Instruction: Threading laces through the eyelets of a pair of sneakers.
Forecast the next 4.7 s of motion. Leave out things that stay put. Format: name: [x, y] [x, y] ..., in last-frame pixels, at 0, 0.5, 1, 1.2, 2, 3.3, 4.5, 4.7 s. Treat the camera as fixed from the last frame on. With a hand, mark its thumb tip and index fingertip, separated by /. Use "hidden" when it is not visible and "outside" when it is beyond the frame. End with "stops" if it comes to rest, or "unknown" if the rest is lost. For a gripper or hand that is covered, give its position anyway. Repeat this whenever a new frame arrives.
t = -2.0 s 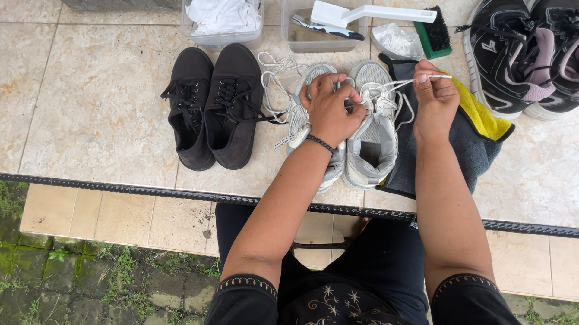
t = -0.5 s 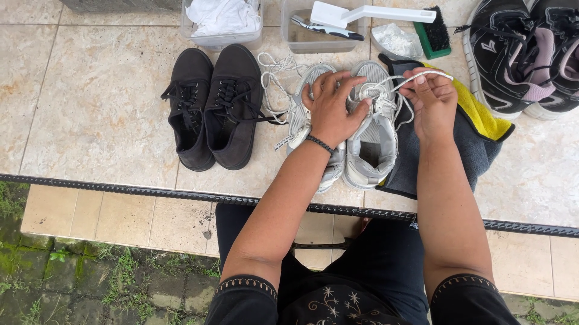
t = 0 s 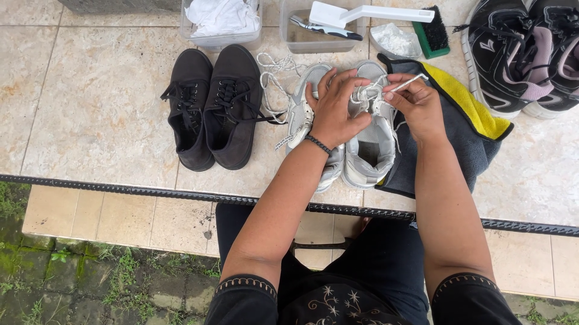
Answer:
left hand: [366, 116]/[368, 83] [365, 112]/[359, 101] [348, 100]/[356, 74] [349, 93]/[358, 66] [357, 88]/[346, 66] [358, 92]/[350, 80] [363, 100]/[363, 100] [362, 101]/[362, 101]
right hand: [381, 96]/[384, 88] [393, 88]/[394, 85] [428, 73]/[423, 73] [391, 89]/[396, 81] [404, 80]/[403, 82] [401, 82]/[399, 83] [393, 91]/[392, 90] [403, 85]/[400, 87]

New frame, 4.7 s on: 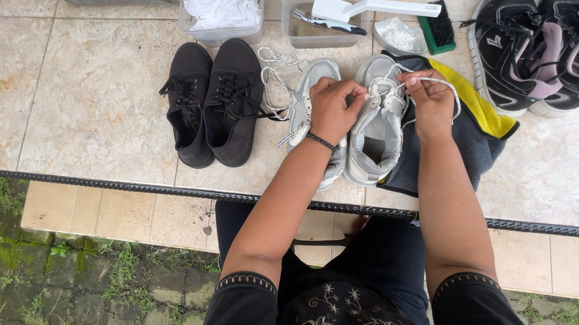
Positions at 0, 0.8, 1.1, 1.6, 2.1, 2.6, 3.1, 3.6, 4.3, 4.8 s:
white shoelace: [391, 85] [389, 87] [388, 87] [389, 87] [389, 86] [391, 87] [389, 84] [392, 82] [395, 82] [404, 79]
left hand: [365, 93]/[366, 93] [362, 96]/[361, 94] [362, 97]/[361, 95] [362, 97]/[362, 94] [361, 95]/[364, 91] [365, 99]/[367, 94] [359, 101]/[367, 97] [366, 93]/[373, 88] [365, 84]/[367, 79] [364, 76]/[363, 73]
right hand: [408, 76]/[405, 78] [401, 80]/[401, 81] [392, 86]/[395, 84] [393, 83]/[397, 81] [400, 80]/[399, 82] [405, 78]/[403, 81] [397, 81]/[395, 83] [396, 81]/[395, 79] [407, 74]/[402, 78] [413, 87]/[415, 79]

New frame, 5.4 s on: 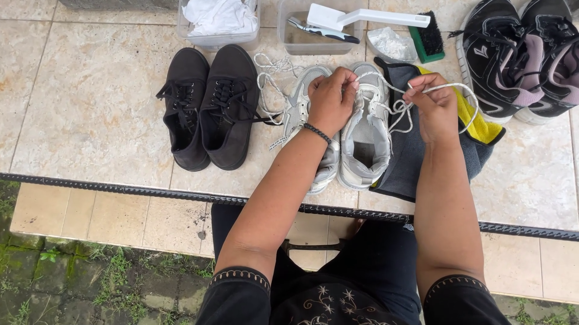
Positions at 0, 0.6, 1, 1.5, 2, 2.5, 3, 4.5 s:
white shoelace: [394, 91] [384, 101] [384, 102] [380, 101] [383, 100] [382, 93] stops
right hand: [408, 90]/[413, 84] [380, 112]/[388, 99] [377, 110]/[383, 103] [375, 111]/[382, 103] [375, 108]/[381, 98] [376, 97]/[371, 93] [375, 99]/[373, 99] [384, 106]/[387, 100]

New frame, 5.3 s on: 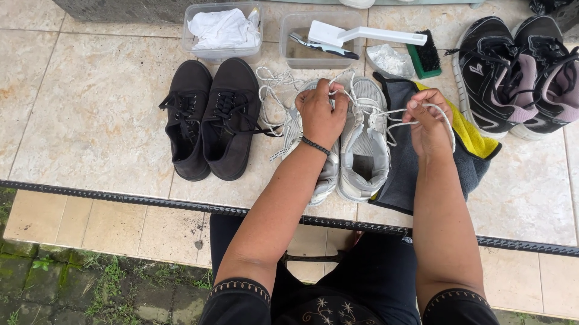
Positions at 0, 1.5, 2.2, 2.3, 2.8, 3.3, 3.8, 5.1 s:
white shoelace: [380, 111] [377, 115] [377, 113] [376, 113] [372, 114] [375, 115] [373, 115] [369, 116]
left hand: [341, 92]/[340, 90] [357, 111]/[354, 105] [355, 109]/[354, 101] [353, 111]/[354, 105] [339, 84]/[339, 86] [356, 108]/[355, 101] [345, 89]/[342, 88] [355, 101]/[349, 98]
right hand: [411, 101]/[417, 100] [408, 115]/[409, 109] [405, 114]/[405, 110] [407, 114]/[407, 109] [404, 117]/[403, 114] [404, 115]/[404, 110] [401, 117]/[403, 113] [390, 123]/[396, 118]

